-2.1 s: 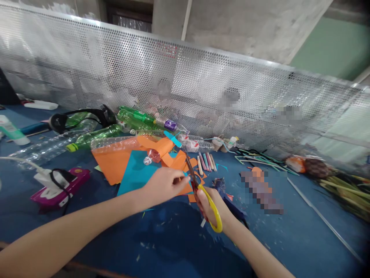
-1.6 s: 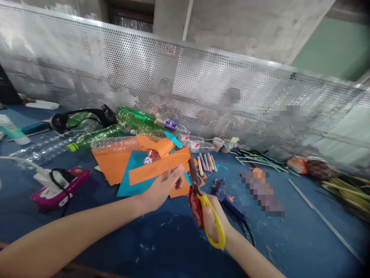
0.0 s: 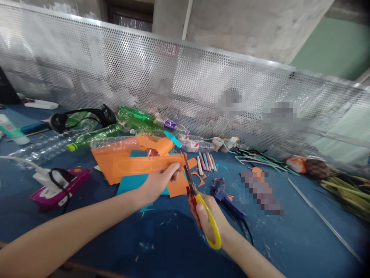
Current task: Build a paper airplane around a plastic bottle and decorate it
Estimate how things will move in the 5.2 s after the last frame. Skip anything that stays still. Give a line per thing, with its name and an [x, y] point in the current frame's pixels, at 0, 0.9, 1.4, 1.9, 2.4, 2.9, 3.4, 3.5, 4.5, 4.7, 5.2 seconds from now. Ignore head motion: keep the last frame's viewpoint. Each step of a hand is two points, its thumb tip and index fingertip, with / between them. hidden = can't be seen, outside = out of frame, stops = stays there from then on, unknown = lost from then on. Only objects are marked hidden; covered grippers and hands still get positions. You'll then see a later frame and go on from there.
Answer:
long orange paper strip: [150, 164] [152, 147] [156, 142] [158, 142] [160, 140] [161, 140] [165, 142] [167, 143] stops
left hand: [179, 163]/[176, 174] [176, 160]/[172, 170] [175, 158]/[171, 167] [171, 149]/[170, 161] [171, 149]/[171, 159] [171, 149]/[172, 158] [176, 154]/[175, 165] [176, 155]/[176, 166] stops

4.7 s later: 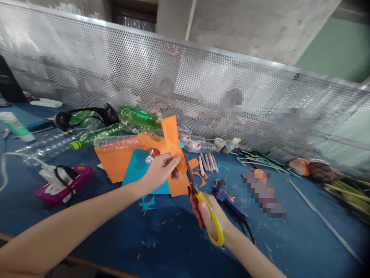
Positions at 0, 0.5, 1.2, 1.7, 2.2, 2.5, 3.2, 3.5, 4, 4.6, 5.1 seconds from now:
long orange paper strip: [174, 144] [172, 143] [173, 143] [173, 144] [180, 151] [182, 153] stops
left hand: [180, 158]/[179, 168] [180, 157]/[179, 167] [180, 155]/[178, 165] [177, 153]/[176, 164] [182, 160]/[177, 173] [185, 164]/[177, 175] [185, 165]/[178, 176] [185, 165]/[178, 177] [183, 161]/[181, 177] [182, 161]/[180, 176] [180, 159]/[179, 177]

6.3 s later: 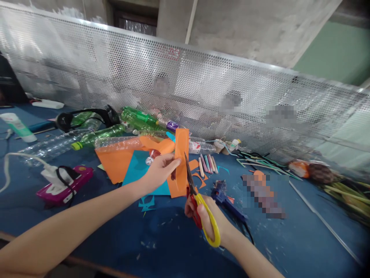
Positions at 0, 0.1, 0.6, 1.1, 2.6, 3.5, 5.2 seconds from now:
long orange paper strip: [182, 158] [185, 162] [186, 166] [188, 167] [184, 168] stops
left hand: [182, 160]/[181, 168] [185, 164]/[183, 173] [188, 168]/[182, 183] [190, 169]/[183, 185] [184, 165]/[179, 176] [183, 161]/[181, 169] [184, 165]/[182, 173]
right hand: [197, 204]/[192, 216] [197, 203]/[188, 211] [200, 199]/[190, 209] [199, 196]/[193, 212] [194, 201]/[198, 211] [196, 200]/[190, 212] [197, 197]/[195, 210]

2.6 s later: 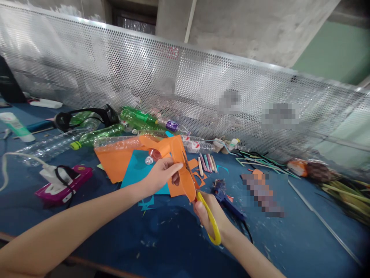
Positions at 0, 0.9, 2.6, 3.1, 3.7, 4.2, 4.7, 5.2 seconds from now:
long orange paper strip: [184, 167] [184, 167] [185, 169] [186, 171] [182, 170] [186, 175] [187, 177] [189, 180]
left hand: [183, 164]/[179, 175] [182, 160]/[180, 168] [184, 164]/[182, 173] [184, 162]/[183, 170] [179, 161]/[180, 167] [186, 165]/[185, 174] [190, 169]/[187, 179] [190, 171]/[186, 180]
right hand: [194, 200]/[198, 209] [196, 199]/[189, 211] [197, 196]/[195, 209] unknown

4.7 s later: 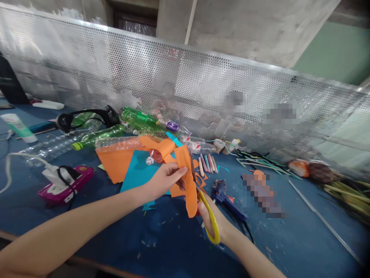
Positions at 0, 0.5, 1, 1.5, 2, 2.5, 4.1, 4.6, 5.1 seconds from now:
left hand: [190, 169]/[187, 179] [191, 171]/[186, 180] [190, 169]/[188, 179] [191, 168]/[189, 179] [192, 170]/[188, 181] [191, 168]/[186, 178] [189, 168]/[189, 178] [189, 169]/[186, 178] [183, 160]/[182, 166]
right hand: [197, 201]/[184, 196] [198, 199]/[186, 201] [198, 199]/[191, 210] stops

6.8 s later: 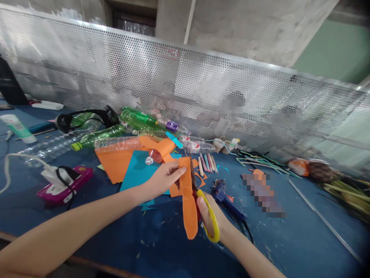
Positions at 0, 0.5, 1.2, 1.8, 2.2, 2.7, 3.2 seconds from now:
long orange paper strip: [188, 195] [187, 196] [187, 195] [182, 192] [171, 184] [164, 174] [171, 165]
left hand: [187, 168]/[189, 176] [187, 169]/[188, 176] [186, 167]/[189, 174] [186, 166]/[186, 174] [181, 163]/[182, 171] [179, 162]/[180, 162] [175, 166]/[177, 166]
right hand: [196, 194]/[193, 209] [196, 194]/[192, 209] [196, 193]/[194, 209] [194, 192]/[196, 208] [194, 188]/[198, 205] [192, 187]/[197, 202] [194, 185]/[197, 202]

